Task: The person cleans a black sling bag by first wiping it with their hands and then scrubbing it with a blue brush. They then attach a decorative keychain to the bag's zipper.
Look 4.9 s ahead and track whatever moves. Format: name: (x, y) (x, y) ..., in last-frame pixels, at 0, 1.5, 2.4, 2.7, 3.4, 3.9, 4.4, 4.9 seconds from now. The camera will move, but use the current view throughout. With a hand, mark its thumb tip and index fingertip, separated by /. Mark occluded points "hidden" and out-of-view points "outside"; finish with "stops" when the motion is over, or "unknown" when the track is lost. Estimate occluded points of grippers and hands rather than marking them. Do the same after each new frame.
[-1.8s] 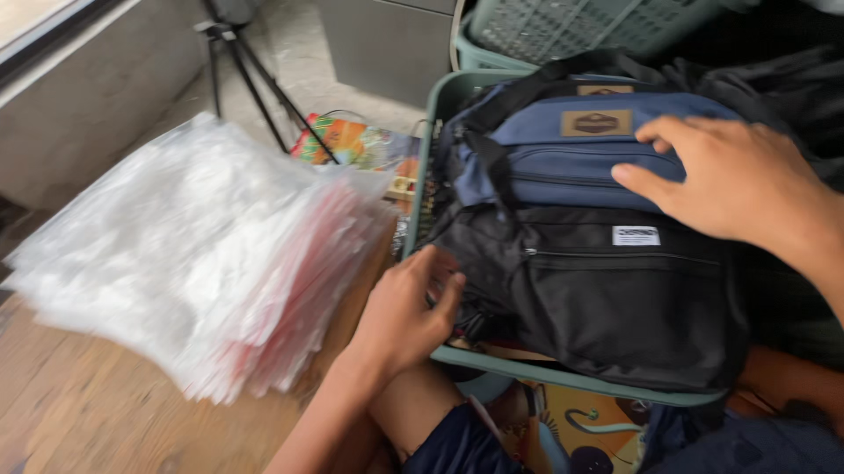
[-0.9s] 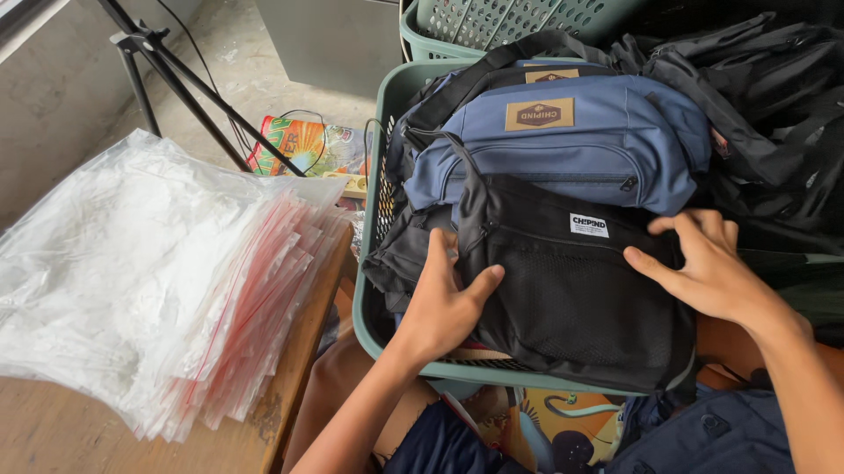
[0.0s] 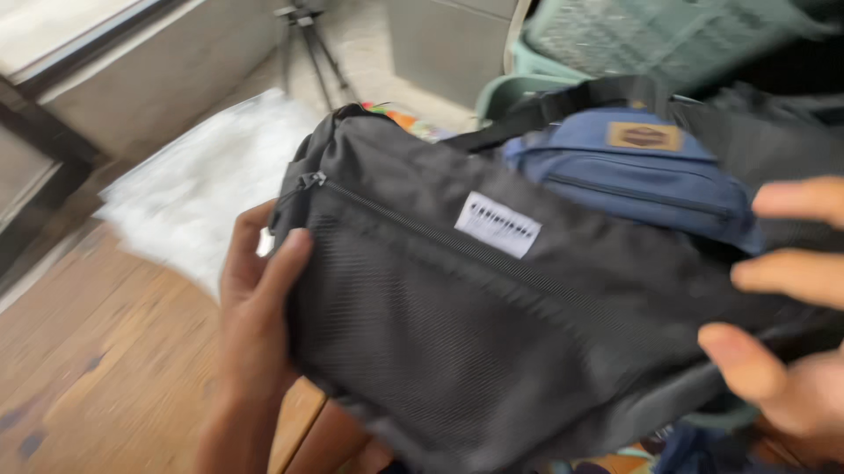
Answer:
black sling bag with white label: (481, 305) outside outside outside outside outside outside outside
left hand: (305, 237)/(300, 216) (263, 426)/(248, 400) (114, 404)/(100, 386) (120, 388)/(110, 375) (133, 397)/(104, 384) (129, 403)/(120, 386) (167, 413)/(145, 424) (125, 412)/(137, 423)
right hand: (693, 350)/(721, 314) (389, 248)/(400, 215) (149, 336)/(153, 321) (177, 337)/(185, 328) (139, 379)/(131, 323) (102, 390)/(139, 368) (149, 356)/(164, 339) (128, 355)/(148, 341)

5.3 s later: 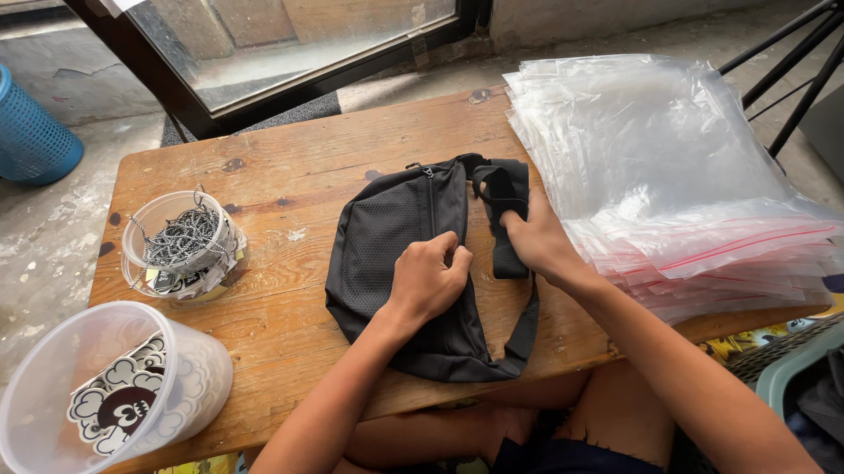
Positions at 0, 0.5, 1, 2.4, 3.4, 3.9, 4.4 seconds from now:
left hand: (463, 250)/(451, 266) (461, 251)/(445, 267) (456, 249)/(442, 264) (437, 162)/(435, 155) (477, 236)/(452, 230) (462, 232)/(450, 230) (468, 237)/(460, 229)
right hand: (507, 208)/(511, 203) (506, 228)/(508, 150) (464, 179)/(475, 179) (462, 190)/(467, 189) (520, 319)/(511, 281) (498, 186)/(530, 185) (468, 178)/(504, 188)

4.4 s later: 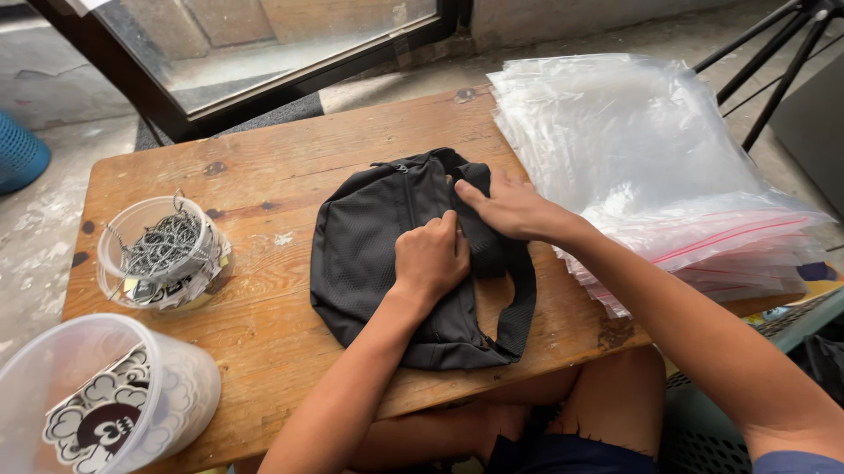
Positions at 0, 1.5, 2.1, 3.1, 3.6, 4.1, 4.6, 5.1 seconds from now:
black sling bag with white label: (400, 261) (401, 271) (405, 269) (418, 249) (423, 258) (429, 259) (409, 232) (417, 245)
left hand: (459, 240)/(451, 232) (438, 225)/(436, 241) (435, 210)/(438, 228) (463, 200)/(464, 214) (365, 219)/(354, 224) (360, 227)/(356, 235) (333, 227)/(332, 232) (335, 229)/(332, 235)
right hand: (459, 181)/(493, 190) (490, 186)/(489, 201) (437, 224)/(438, 236) (488, 206)/(483, 217) (505, 230)/(494, 241) (478, 180)/(462, 193) (476, 182)/(470, 190) (445, 232)/(472, 248)

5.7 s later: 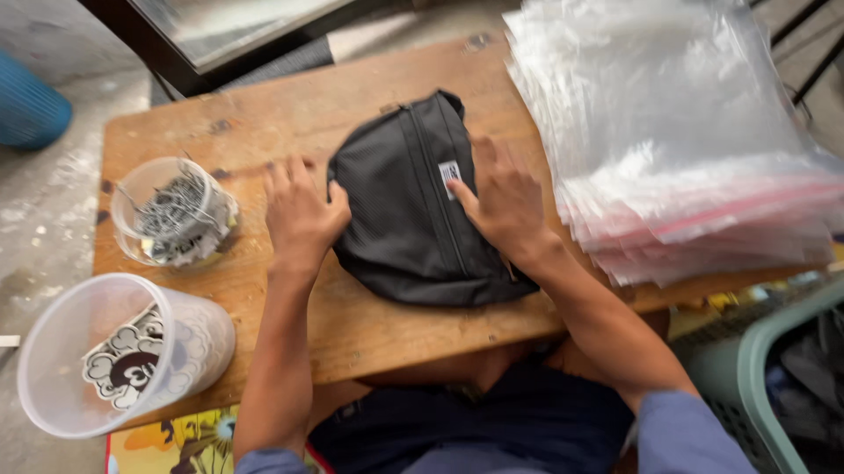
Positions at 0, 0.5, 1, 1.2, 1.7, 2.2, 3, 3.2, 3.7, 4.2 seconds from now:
black sling bag with white label: (413, 207) (423, 208) (420, 212) (424, 214) (423, 213) (421, 224) stops
left hand: (341, 186)/(319, 169) (424, 206)/(429, 164) (444, 163)/(445, 121) (446, 164)/(444, 121) (440, 165)/(442, 125) (417, 170)/(405, 130) (421, 174)/(405, 133) (421, 175)/(405, 134) (421, 175)/(401, 135) (369, 170)/(373, 150)
right hand: (452, 179)/(472, 143) (419, 239)/(431, 178) (415, 242)/(432, 178) (415, 242)/(437, 184) (398, 269)/(434, 195) (407, 243)/(432, 179) (388, 183)/(413, 132) (390, 185)/(413, 136) stops

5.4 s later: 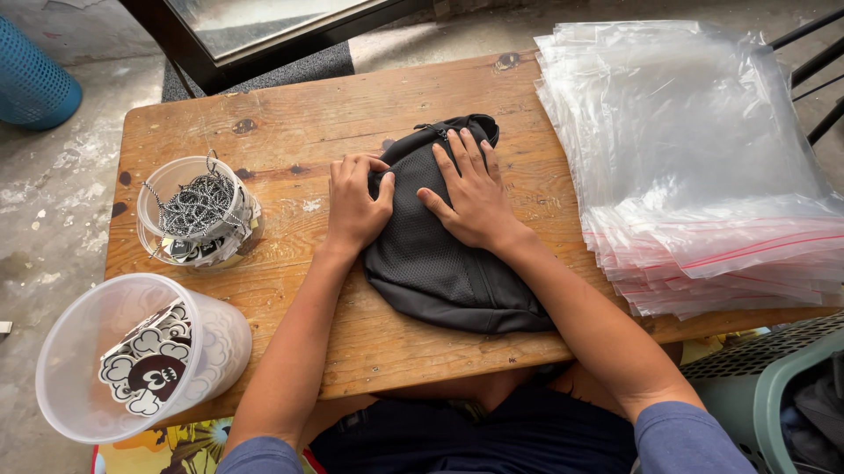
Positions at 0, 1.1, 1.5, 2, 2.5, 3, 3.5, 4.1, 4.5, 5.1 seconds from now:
black sling bag with white label: (450, 229) (445, 238) (449, 241) (440, 238) (438, 242) (436, 240) (450, 241) (454, 246) (453, 245) (448, 243)
left hand: (390, 177)/(386, 172) (386, 176)/(389, 170) (384, 173)/(395, 170) (378, 166)/(398, 161) (383, 175)/(402, 163) (433, 214)/(440, 178) (445, 222)/(451, 182) stops
right hand: (417, 193)/(435, 148) (385, 265)/(400, 202) (400, 208)/(401, 177) (384, 338)/(369, 288) (382, 378)/(369, 293) (460, 254)/(447, 217) (526, 290)/(525, 276) (506, 273)/(503, 264) (505, 272)/(496, 270) (480, 241)/(471, 234)

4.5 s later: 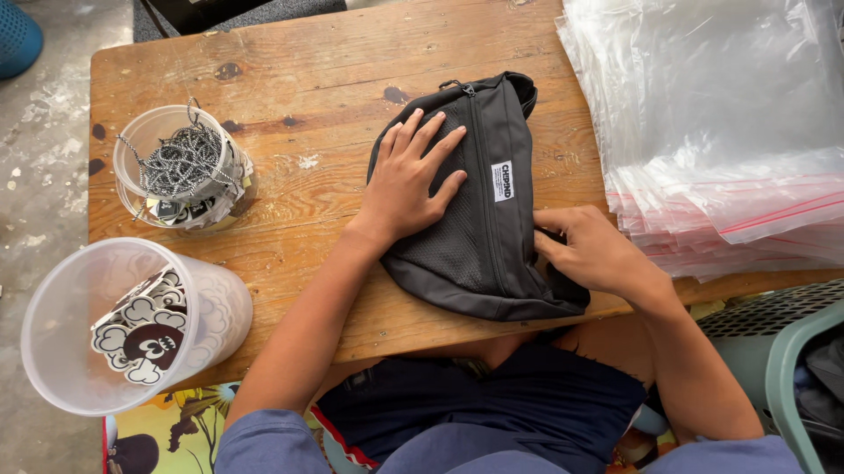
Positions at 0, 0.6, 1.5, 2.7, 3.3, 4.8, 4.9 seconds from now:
left hand: (463, 174)/(464, 128) (461, 173)/(462, 127) (462, 176)/(463, 128) (422, 152)/(437, 127) (417, 155)/(422, 111) (420, 149)/(424, 136) (418, 147)/(423, 135)
right hand: (522, 232)/(511, 230) (497, 198)/(486, 191) (514, 227)/(504, 234) (443, 173)/(456, 115) (426, 164)/(424, 119) (431, 164)/(450, 112) (424, 184)/(444, 127)

